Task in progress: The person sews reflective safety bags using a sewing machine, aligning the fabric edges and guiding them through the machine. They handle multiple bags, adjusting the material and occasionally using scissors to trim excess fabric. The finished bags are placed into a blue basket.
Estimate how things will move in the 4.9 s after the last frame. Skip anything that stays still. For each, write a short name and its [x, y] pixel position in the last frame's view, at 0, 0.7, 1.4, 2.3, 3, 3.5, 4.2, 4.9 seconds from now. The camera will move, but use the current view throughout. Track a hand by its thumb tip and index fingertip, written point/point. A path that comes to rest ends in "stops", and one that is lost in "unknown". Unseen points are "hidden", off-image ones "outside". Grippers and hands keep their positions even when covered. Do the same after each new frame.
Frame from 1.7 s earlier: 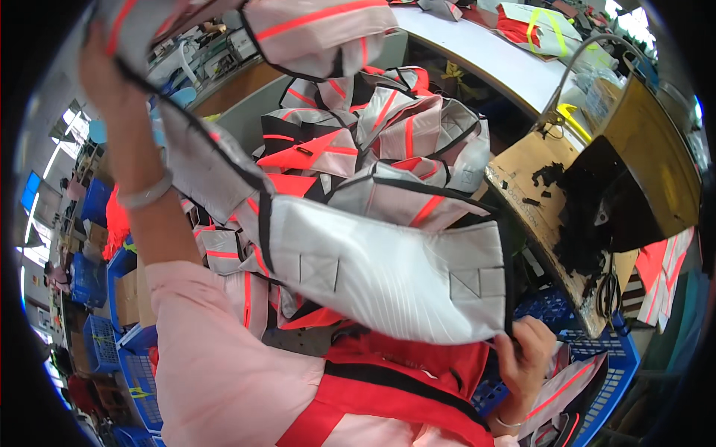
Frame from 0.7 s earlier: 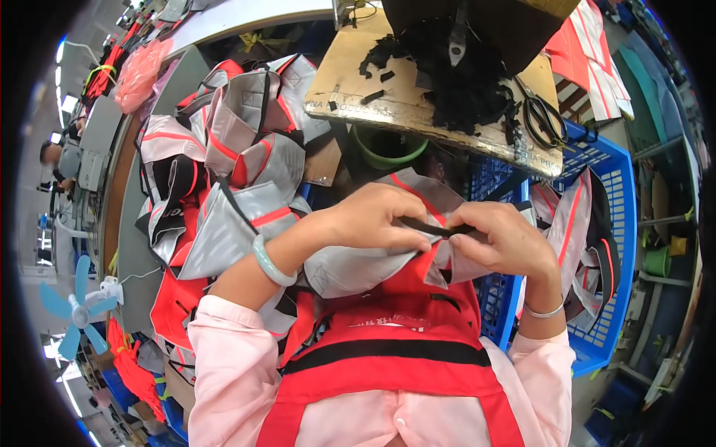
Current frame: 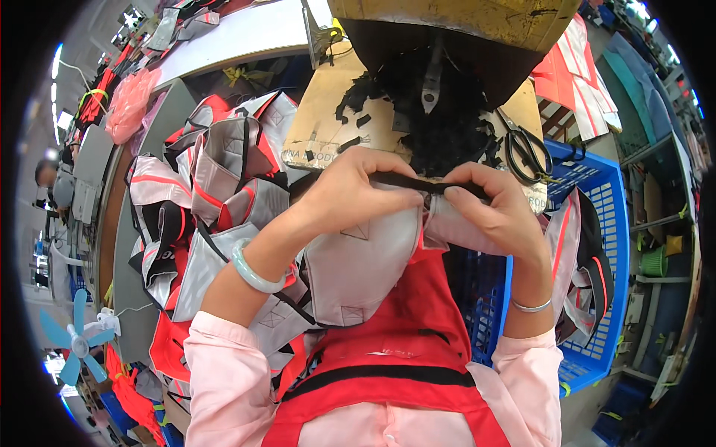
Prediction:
grey, red and black reflective fabric piece: [358, 259] [371, 218] [373, 215] [363, 289] [383, 305] [407, 271] [403, 214] [387, 270]
grey strip with neon red stripe: [461, 227] [464, 191] [473, 184] hidden [558, 306] stops
left hand: [414, 200]/[413, 185] [410, 131]/[408, 129] [409, 119]/[409, 114] [424, 331]/[428, 320] [380, 324]/[404, 298] [400, 217]/[409, 211] [399, 117]/[400, 116] [349, 197]/[356, 188]
right hand: [456, 194]/[449, 188] [443, 130]/[440, 138] [455, 123]/[450, 127] unknown

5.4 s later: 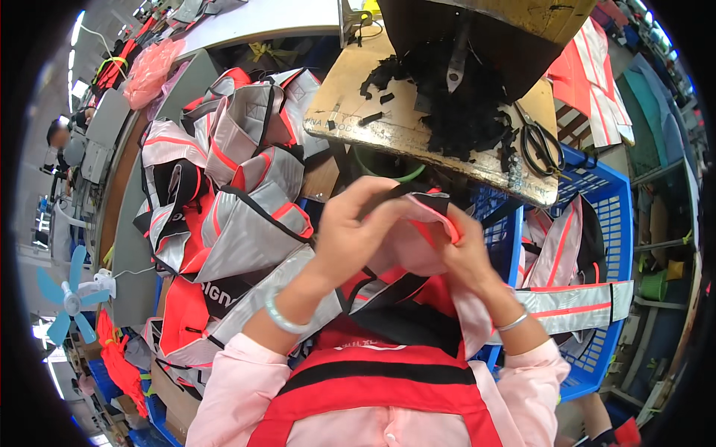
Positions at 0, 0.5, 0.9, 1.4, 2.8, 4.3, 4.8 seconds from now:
grey, red and black reflective fabric piece: [405, 268] [412, 225] [409, 213] [407, 201] [413, 258] [435, 287] [429, 285]
left hand: [393, 200]/[397, 186] [436, 153]/[428, 146] [434, 136]/[425, 127] [436, 120]/[429, 122] [417, 212]/[429, 206] [411, 306]/[407, 299] [391, 285]/[402, 278]
right hand: [433, 233]/[431, 222] [468, 144]/[462, 132] [458, 120]/[456, 124] [456, 108]/[452, 112] [411, 252]/[409, 221] [573, 114]/[567, 109] [437, 308]/[427, 287]

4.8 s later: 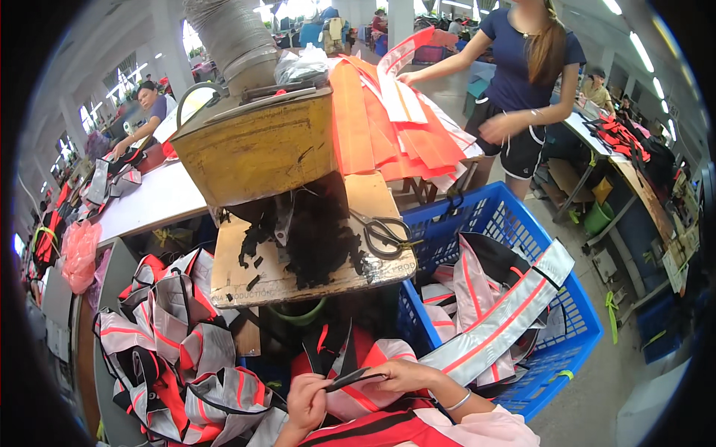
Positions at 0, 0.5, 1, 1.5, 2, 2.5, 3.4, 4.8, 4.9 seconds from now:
grey, red and black reflective fabric piece: [356, 380] [357, 379] [357, 392] [350, 395] [357, 388] [329, 370] [303, 309] [343, 366] [346, 369]
left hand: [328, 393]/[330, 384] [339, 388]/[331, 371] [324, 391]/[331, 387] [323, 397]/[327, 394] [333, 393]/[335, 389] [315, 351]/[307, 342] [288, 267]/[287, 263] [323, 365]/[319, 335] [323, 372]/[317, 339]
right hand: [372, 392]/[356, 382] [381, 396]/[362, 390] [376, 381]/[364, 377] [354, 384]/[347, 355] [343, 390]/[345, 382] [328, 342]/[328, 336] [305, 258]/[306, 260] [364, 361]/[352, 350] [369, 361]/[358, 352]

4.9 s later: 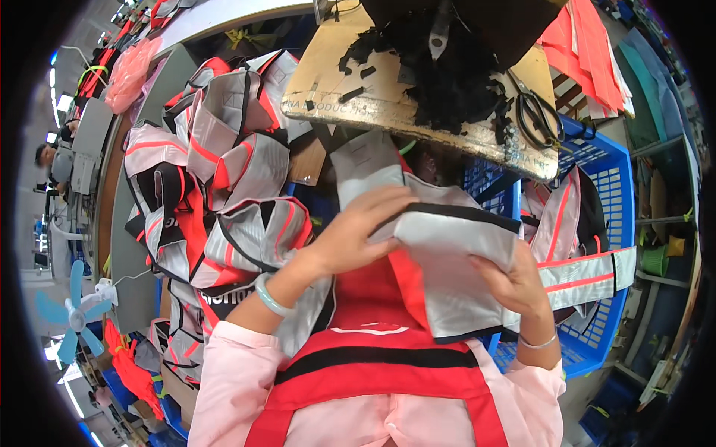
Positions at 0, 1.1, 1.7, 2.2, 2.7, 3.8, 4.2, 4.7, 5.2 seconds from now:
grey, red and black reflective fabric piece: [434, 257] [420, 196] [421, 173] [426, 173] [416, 248] [418, 258] [416, 204] [411, 181] [421, 247]
grey fabric panel with black trim: hidden [277, 245] [295, 214] [290, 223] [312, 261] [312, 261] [300, 243] [306, 225] [306, 256]
black-handled scissors: [534, 113] [534, 113] [534, 113] [534, 113] [531, 111] [439, 213] [533, 134] [528, 114] [532, 119]
left hand: [399, 246]/[414, 201] [407, 106]/[407, 111] [410, 67]/[406, 73] [385, 53]/[384, 54] [407, 156]/[413, 148] [420, 164]/[424, 161] [404, 86]/[405, 79] [419, 67]/[418, 62] [413, 181]/[421, 142]
right hand: [470, 263]/[464, 244] [457, 130]/[455, 124] [449, 83]/[448, 87] [483, 73]/[480, 77] [541, 127]/[550, 123] [429, 245]/[448, 217] [532, 147]/[549, 144] [529, 124]/[546, 121] [415, 183]/[418, 161]

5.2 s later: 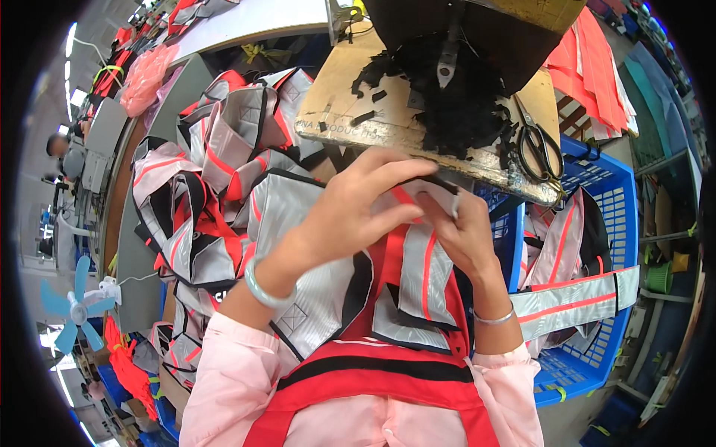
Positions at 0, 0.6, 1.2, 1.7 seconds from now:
grey, red and black reflective fabric piece: [423, 268] [440, 277] [443, 248] [444, 204]
grey fabric panel with black trim: [313, 274] [318, 296] [348, 265] [365, 183]
left hand: [416, 205]/[425, 168] [428, 239]/[430, 232] [409, 203]/[401, 199] [417, 98]/[413, 107]
right hand: [419, 206]/[422, 184] [503, 287]/[529, 254] [467, 206]/[461, 205] [460, 113]/[455, 122]

